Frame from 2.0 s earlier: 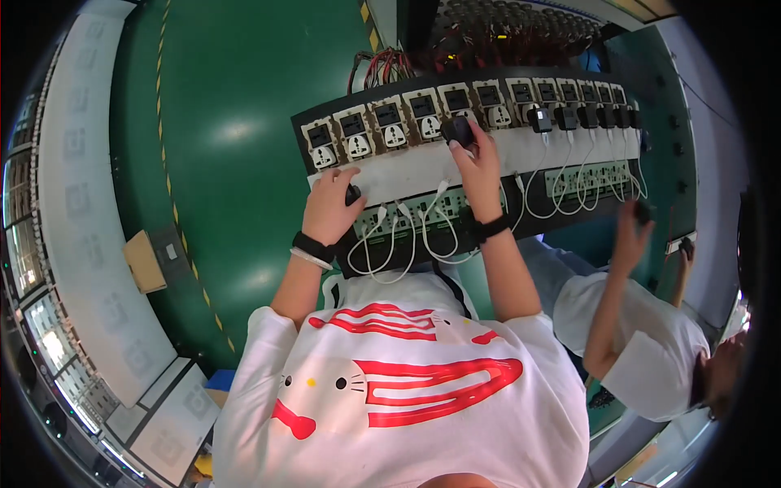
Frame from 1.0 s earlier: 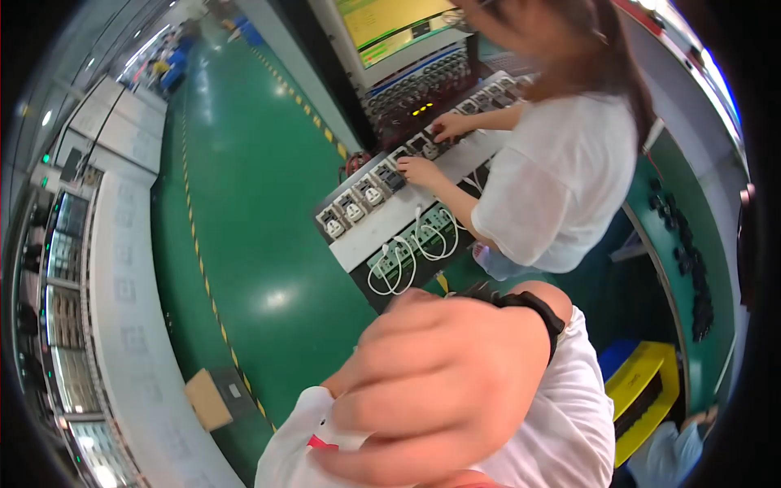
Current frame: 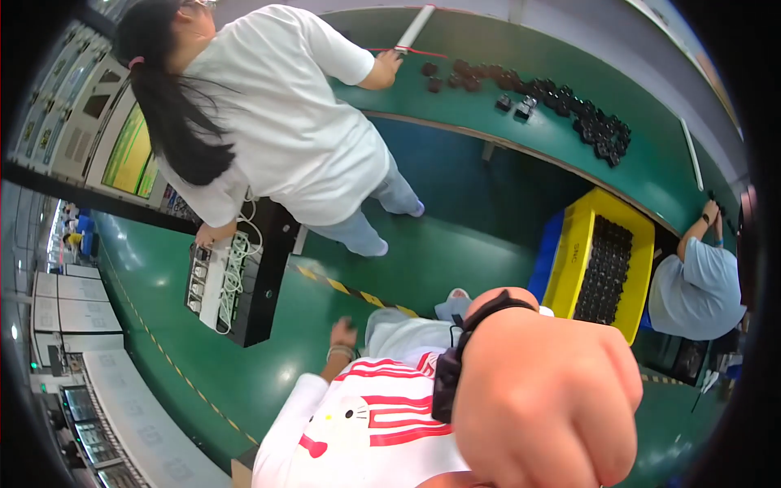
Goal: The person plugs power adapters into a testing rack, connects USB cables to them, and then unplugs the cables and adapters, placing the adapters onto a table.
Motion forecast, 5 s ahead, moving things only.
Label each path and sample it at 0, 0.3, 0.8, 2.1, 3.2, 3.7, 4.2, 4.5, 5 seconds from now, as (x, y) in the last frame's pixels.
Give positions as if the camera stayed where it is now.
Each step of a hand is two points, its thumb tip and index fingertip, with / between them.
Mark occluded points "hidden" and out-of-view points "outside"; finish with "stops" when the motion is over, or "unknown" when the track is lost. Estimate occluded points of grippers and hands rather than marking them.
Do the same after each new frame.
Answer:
black power adapter: (349, 323) (475, 234) hidden (385, 40) hidden hidden hidden hidden hidden
bunch of black power adapters: (461, 76) (461, 76) (461, 76) (461, 76) (477, 84) (468, 82) (441, 88) (440, 98) (457, 220)
black power adapter: hidden hidden (481, 86) (481, 86) (481, 86) (481, 86) (483, 109) (497, 107) (511, 184)
left hand: (359, 321)/(354, 312) (474, 247)/(479, 233) (494, 194)/(490, 186) (394, 38)/(375, 43) (487, 96)/(479, 86) (480, 93)/(470, 84) (449, 82)/(443, 84) (417, 91)/(443, 95) (429, 213)/(458, 208)
right hand: (624, 466)/(614, 477) (710, 310)/(709, 343) (501, 124)/(490, 125) (576, 169)/(581, 173) (579, 165)/(584, 170) (492, 102)/(499, 92) (481, 114)/(486, 113) (495, 120)/(491, 106) (519, 195)/(504, 181)

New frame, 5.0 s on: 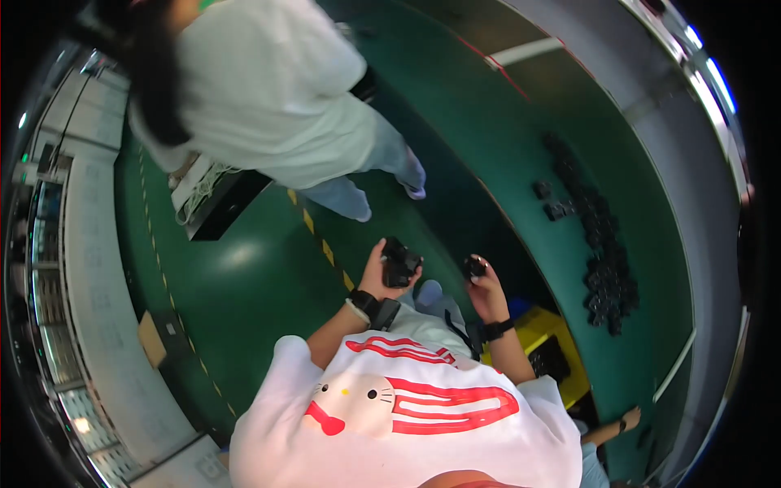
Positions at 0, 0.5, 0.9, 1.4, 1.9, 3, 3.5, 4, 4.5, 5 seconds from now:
bunch of black power adapters: (399, 262) (314, 277) (245, 331) (242, 309) (203, 260) (193, 221) (191, 220) (190, 224) stops
black power adapter: (473, 267) (369, 238) (254, 272) (214, 259) (188, 214) (186, 193) (185, 194) (184, 187) (190, 158) (183, 173)
left hand: (381, 238)/(411, 250) (282, 271)/(305, 268) (219, 330)/(232, 326) (216, 308)/(228, 304) (179, 257)/(191, 252) (180, 206)/(190, 209) (178, 206)/(190, 209) (178, 210)/(190, 212) (172, 216)/(183, 217) (174, 215)/(184, 215)
right hand: (474, 281)/(474, 256) (374, 250)/(365, 229) (255, 268)/(247, 260) (213, 262)/(212, 251) (187, 215)/(189, 209) (185, 198)/(192, 175) (186, 201)/(191, 175) (184, 193)/(191, 171) (189, 150)/(197, 149) (184, 163)/(189, 166)

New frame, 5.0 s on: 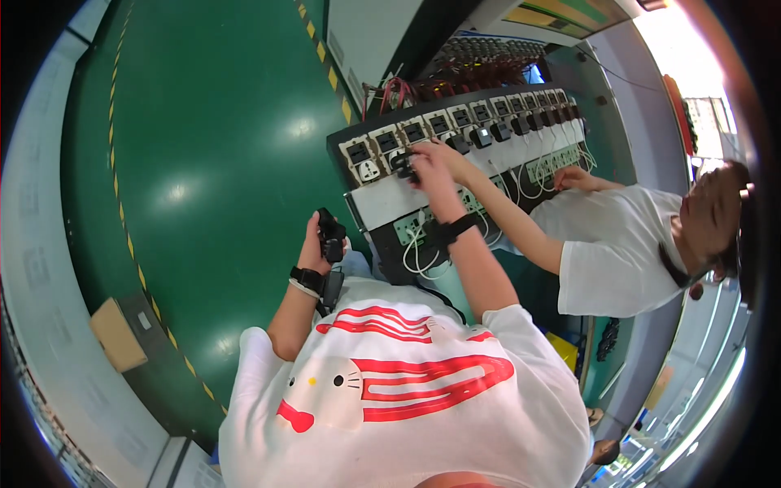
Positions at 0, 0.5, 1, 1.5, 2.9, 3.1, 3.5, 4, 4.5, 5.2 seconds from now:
bunch of black power adapters: (331, 235) (311, 244) (313, 216) (389, 130) (397, 137) stops
black power adapter: (408, 171) (374, 178) stops
white USB cable: (406, 264) (406, 264) (406, 264) (406, 264) (436, 276) (426, 277) (465, 256) (391, 239) (407, 248) (380, 255)
left hand: (314, 213)/(335, 219) (292, 225)/(314, 229) (299, 192)/(317, 200) (404, 136)/(385, 115) (392, 150)/(397, 121) (372, 143)/(373, 134) (374, 177)/(370, 160) (369, 176)/(362, 164) stops
right hand: (416, 155)/(405, 157) (374, 185)/(380, 161) (372, 201)/(381, 162) (448, 240)/(450, 223) (478, 223)/(476, 216) (443, 272)/(447, 275) (508, 270)/(510, 262) (382, 197)/(374, 203) (375, 200)/(368, 206) (377, 195)/(373, 200)

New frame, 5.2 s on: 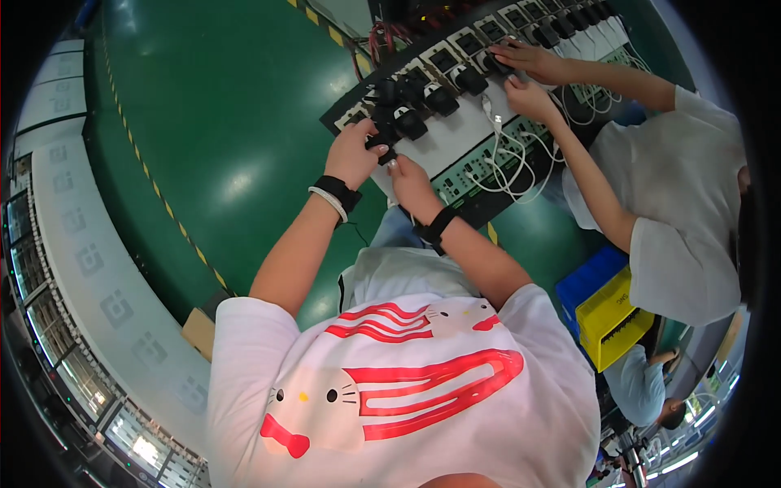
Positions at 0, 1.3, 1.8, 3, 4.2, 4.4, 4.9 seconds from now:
white USB cable: (416, 226) (420, 232) (419, 223) (424, 239) stops
white USB cable: (497, 150) (497, 150) (497, 150) (497, 150) (565, 145) (550, 147) (519, 151)
left hand: (381, 148)/(370, 134) (402, 125)/(393, 111) (401, 126)/(390, 113) (399, 125)/(388, 112) (446, 112)/(450, 90) (478, 165)/(490, 146) (478, 154)/(481, 146)
right hand: (394, 161)/(393, 168) (425, 140)/(422, 145) (420, 145)/(419, 147) (478, 189)/(474, 192) (548, 143)/(530, 147) (558, 149)/(541, 155) (548, 138)/(534, 136)

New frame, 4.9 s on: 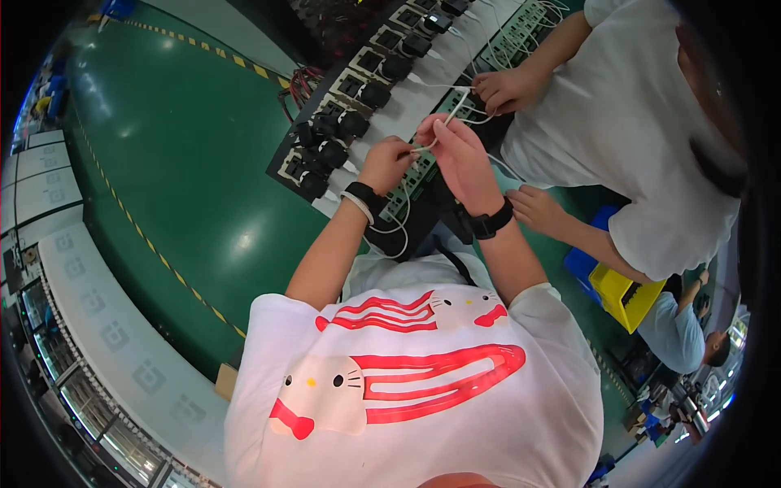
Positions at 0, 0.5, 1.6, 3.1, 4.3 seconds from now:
white USB cable: (433, 143) (450, 169) (394, 174) (415, 169) (415, 169)
left hand: (412, 158)/(413, 150) (405, 157)/(412, 153) (353, 123)/(352, 111) (360, 115)/(351, 105) unknown
right hand: (442, 120)/(427, 125) (482, 128)/(467, 125) (378, 136)/(374, 144) (452, 187)/(457, 182) (463, 151)/(453, 178)

